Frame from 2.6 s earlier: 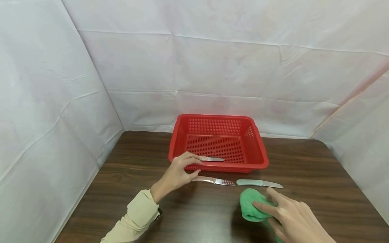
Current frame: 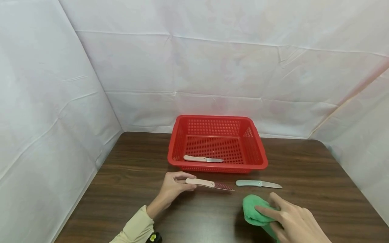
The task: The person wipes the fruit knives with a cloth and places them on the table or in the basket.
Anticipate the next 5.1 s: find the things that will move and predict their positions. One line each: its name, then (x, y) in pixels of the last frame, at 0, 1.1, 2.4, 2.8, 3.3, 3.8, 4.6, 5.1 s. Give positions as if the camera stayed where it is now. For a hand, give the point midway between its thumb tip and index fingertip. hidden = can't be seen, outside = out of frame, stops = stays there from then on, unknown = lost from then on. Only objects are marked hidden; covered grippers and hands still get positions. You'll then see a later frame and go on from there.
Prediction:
pink-handled fruit knife: (210, 184) (207, 199) (213, 212) (205, 209) (204, 209) (209, 209) (210, 209) (204, 210)
green cloth: (258, 211) (257, 195) (237, 211) (245, 212) (248, 210) (242, 203) (235, 210) (242, 211)
left hand: (194, 183) (181, 202) (184, 213) (175, 212) (173, 213) (180, 212) (180, 212) (173, 213)
right hand: (266, 219) (264, 202) (241, 223) (249, 224) (256, 220) (250, 214) (239, 220) (247, 223)

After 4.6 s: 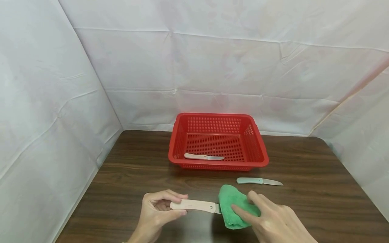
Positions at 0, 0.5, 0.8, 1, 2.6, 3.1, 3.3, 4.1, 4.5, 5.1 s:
pink-handled fruit knife: (211, 207) (205, 208) hidden hidden (208, 204) (202, 203) (202, 203) (202, 203) (208, 204) (211, 203)
green cloth: (236, 207) (243, 209) (245, 209) (246, 208) (236, 207) (243, 208) (243, 207) (246, 203) (240, 201) (232, 203)
right hand: (240, 217) (248, 220) (251, 219) (253, 217) (243, 219) (249, 219) (250, 219) (253, 214) (245, 210) (235, 215)

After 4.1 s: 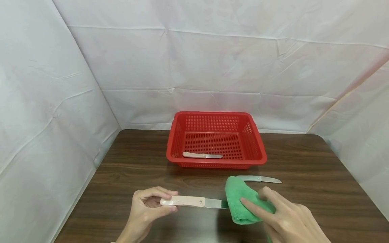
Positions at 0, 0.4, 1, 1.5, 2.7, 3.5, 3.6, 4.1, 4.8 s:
pink-handled fruit knife: (201, 202) (206, 203) (209, 202) (205, 203) (196, 201) (199, 202) (199, 201) (205, 203) (207, 203)
green cloth: (244, 201) (239, 199) (230, 201) (232, 203) (245, 201) (245, 199) (244, 198) (236, 197) (229, 201)
left hand: (171, 206) (176, 206) (181, 206) (175, 207) (168, 200) (172, 206) (172, 207) (178, 208) (179, 208)
right hand: (252, 212) (243, 209) (234, 214) (237, 216) (250, 214) (250, 210) (250, 209) (240, 207) (232, 213)

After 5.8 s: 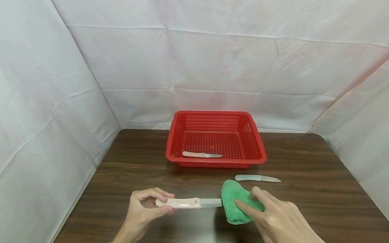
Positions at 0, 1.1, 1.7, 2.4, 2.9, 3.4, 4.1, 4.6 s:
pink-handled fruit knife: (196, 203) (205, 204) (202, 204) (197, 205) (198, 204) (204, 204) (198, 205) (194, 205)
green cloth: (238, 202) (227, 200) (229, 202) (236, 204) (236, 200) (225, 199) (232, 203) (235, 202)
left hand: (166, 208) (178, 208) (171, 210) (166, 211) (168, 210) (175, 209) (168, 211) (163, 211)
right hand: (245, 213) (235, 208) (236, 213) (240, 213) (242, 210) (232, 209) (237, 216) (241, 213)

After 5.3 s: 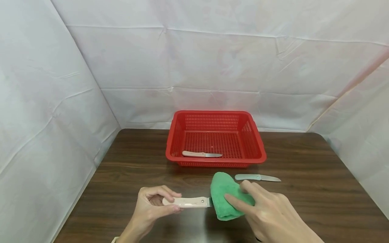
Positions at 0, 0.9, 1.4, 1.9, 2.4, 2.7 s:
pink-handled fruit knife: (202, 202) (197, 203) (187, 191) (198, 164) (212, 150) (218, 149)
green cloth: (229, 196) (230, 202) (240, 198) (247, 204) stops
left hand: (173, 208) (166, 208) (159, 196) (175, 167) (196, 147) (205, 147)
right hand: (237, 204) (236, 212) (247, 207) (254, 211) stops

